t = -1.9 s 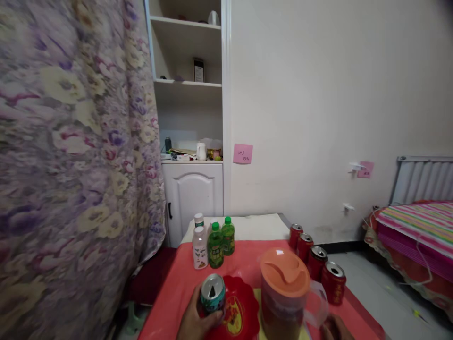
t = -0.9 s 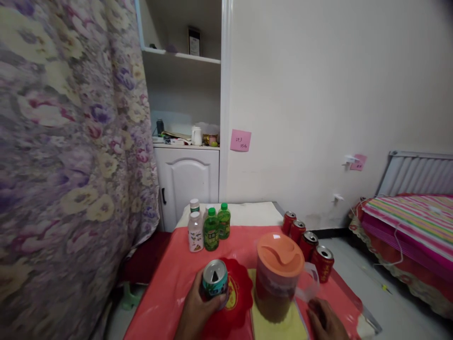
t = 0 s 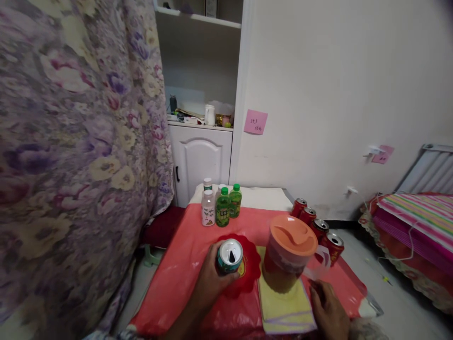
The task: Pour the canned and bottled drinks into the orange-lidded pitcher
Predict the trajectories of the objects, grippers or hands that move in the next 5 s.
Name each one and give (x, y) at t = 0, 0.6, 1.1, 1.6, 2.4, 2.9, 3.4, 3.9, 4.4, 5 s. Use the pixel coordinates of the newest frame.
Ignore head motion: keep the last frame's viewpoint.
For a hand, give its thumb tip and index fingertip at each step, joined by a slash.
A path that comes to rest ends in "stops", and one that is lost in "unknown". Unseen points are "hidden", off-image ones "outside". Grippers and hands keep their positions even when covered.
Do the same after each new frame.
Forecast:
teal drink can: (229, 259) (228, 254) (230, 255) (227, 255) (229, 255) (231, 257) (231, 256) (235, 249) stops
left hand: (240, 271)/(229, 243) (236, 266)/(226, 243) (236, 267)/(229, 243) (235, 268)/(228, 244) (236, 271)/(228, 246) (237, 273)/(230, 246) (237, 272)/(228, 245) (243, 263)/(233, 238) (247, 260)/(237, 237) (243, 265)/(235, 240)
right hand: (312, 289)/(313, 285) (317, 283)/(315, 281) (324, 252)/(318, 252) (322, 249)/(320, 262) (323, 249)/(318, 263) unknown

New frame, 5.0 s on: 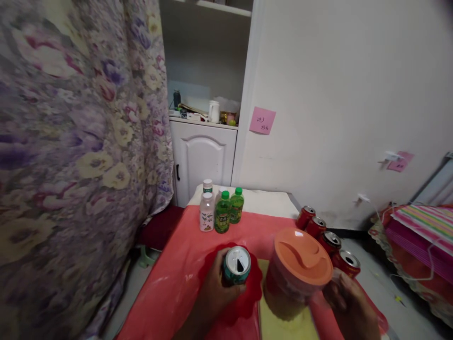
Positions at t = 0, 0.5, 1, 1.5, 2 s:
teal drink can: (236, 266) (233, 269) (235, 274) (236, 277) (238, 277)
orange-lidded pitcher: (296, 275) (298, 280) (311, 304) (303, 306) (298, 304)
left hand: (243, 287)/(235, 253) (240, 290)/(235, 254) (241, 296)/(236, 257) (241, 303)/(238, 259) (243, 306)/(240, 259)
right hand: (339, 276)/(337, 291) (344, 281)/(346, 301) (359, 291)/(345, 291) (344, 275)/(350, 305) (333, 266)/(355, 295)

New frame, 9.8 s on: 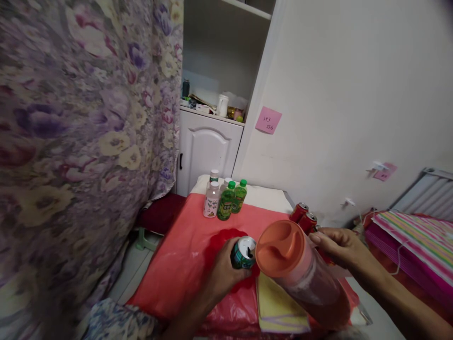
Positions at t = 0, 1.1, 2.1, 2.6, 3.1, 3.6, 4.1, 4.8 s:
teal drink can: (244, 253) (245, 253) (244, 254) (244, 254) (244, 254) (244, 254) (241, 250) (236, 246)
orange-lidded pitcher: (302, 271) (301, 272) (299, 271) (301, 270) (300, 271) (299, 271) (291, 271) (286, 271)
left hand: (249, 272)/(247, 240) (251, 272)/(247, 241) (250, 273)/(246, 242) (248, 274)/(246, 243) (247, 275)/(245, 242) (249, 273)/(246, 243) (250, 268)/(244, 238) (242, 262)/(237, 233)
right hand: (309, 234)/(329, 252) (307, 236)/(328, 253) (306, 234)/(327, 253) (307, 233)/(329, 251) (307, 233)/(327, 251) (306, 234)/(326, 254) (305, 235)/(320, 256) (312, 237)/(326, 259)

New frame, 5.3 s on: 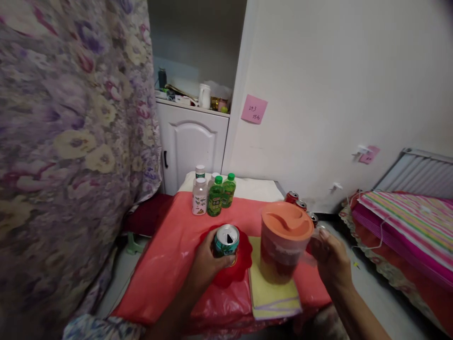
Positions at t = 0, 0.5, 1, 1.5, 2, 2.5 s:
teal drink can: (226, 243) (228, 242) (229, 244) (232, 246) (233, 249) (233, 258)
left hand: (234, 256)/(227, 230) (235, 255)/(227, 231) (237, 257)/(228, 232) (240, 260)/(232, 234) (239, 263)/(233, 236) (236, 271)/(230, 243)
right hand: (321, 230)/(323, 249) (314, 235)/(317, 252) (316, 239)/(312, 252) (318, 249)/(315, 244) (301, 295)/(300, 288) (231, 279)/(242, 245)

